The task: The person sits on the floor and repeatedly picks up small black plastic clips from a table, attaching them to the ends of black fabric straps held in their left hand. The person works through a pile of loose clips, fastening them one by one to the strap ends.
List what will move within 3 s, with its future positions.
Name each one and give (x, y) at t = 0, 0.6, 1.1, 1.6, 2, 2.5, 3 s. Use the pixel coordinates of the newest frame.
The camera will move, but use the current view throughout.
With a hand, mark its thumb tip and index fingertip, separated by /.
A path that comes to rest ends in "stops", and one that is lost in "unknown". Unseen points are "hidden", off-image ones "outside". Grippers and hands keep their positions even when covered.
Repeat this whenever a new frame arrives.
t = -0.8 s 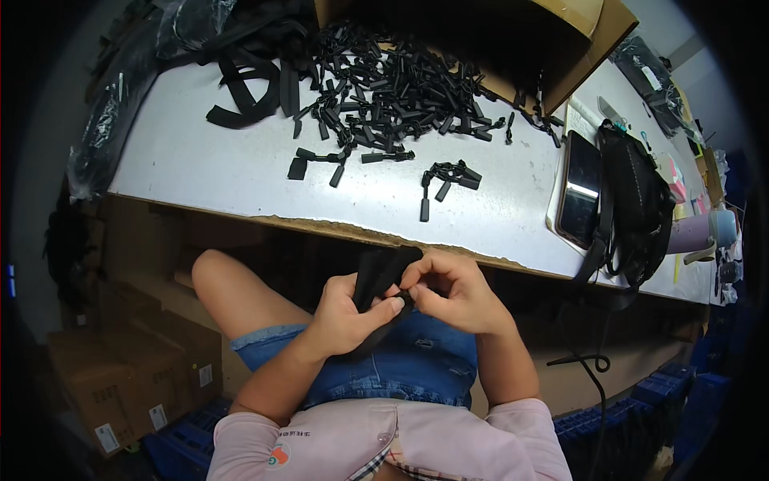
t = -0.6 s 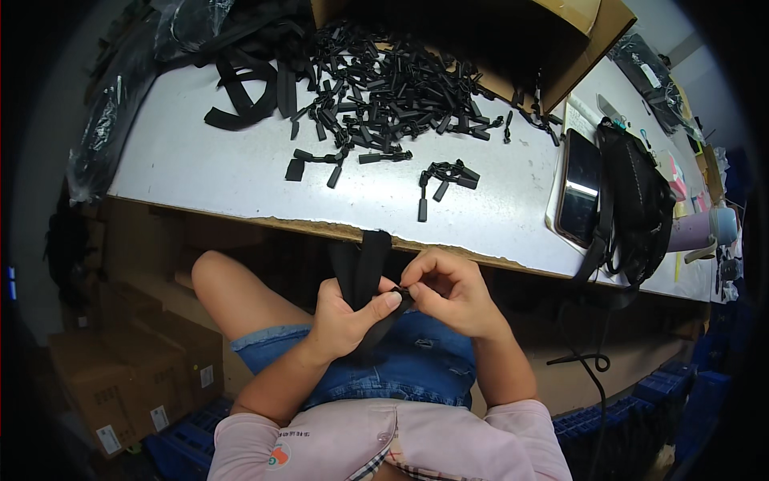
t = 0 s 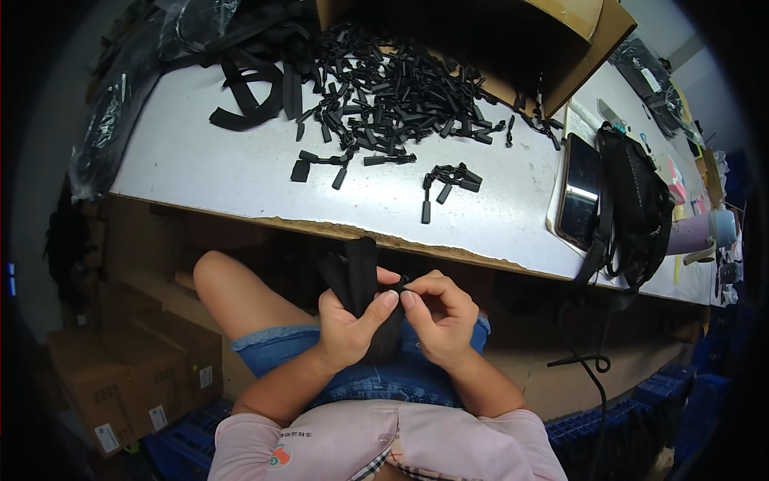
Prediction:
black fabric strap: (363, 281) (367, 282) (370, 287) (371, 280) (389, 294) (373, 301) (369, 285)
left hand: (394, 294)/(393, 275) (396, 296)/(402, 279) (395, 297)/(399, 289) (381, 282)/(376, 276) (400, 303)/(396, 280) (388, 290)/(382, 283) (385, 276)/(385, 270)
right hand: (403, 298)/(407, 291) (409, 296)/(410, 294) (406, 302)/(405, 298) (386, 313)/(395, 299) (413, 289)/(412, 289) (406, 269)/(402, 269) (445, 188)/(444, 183)

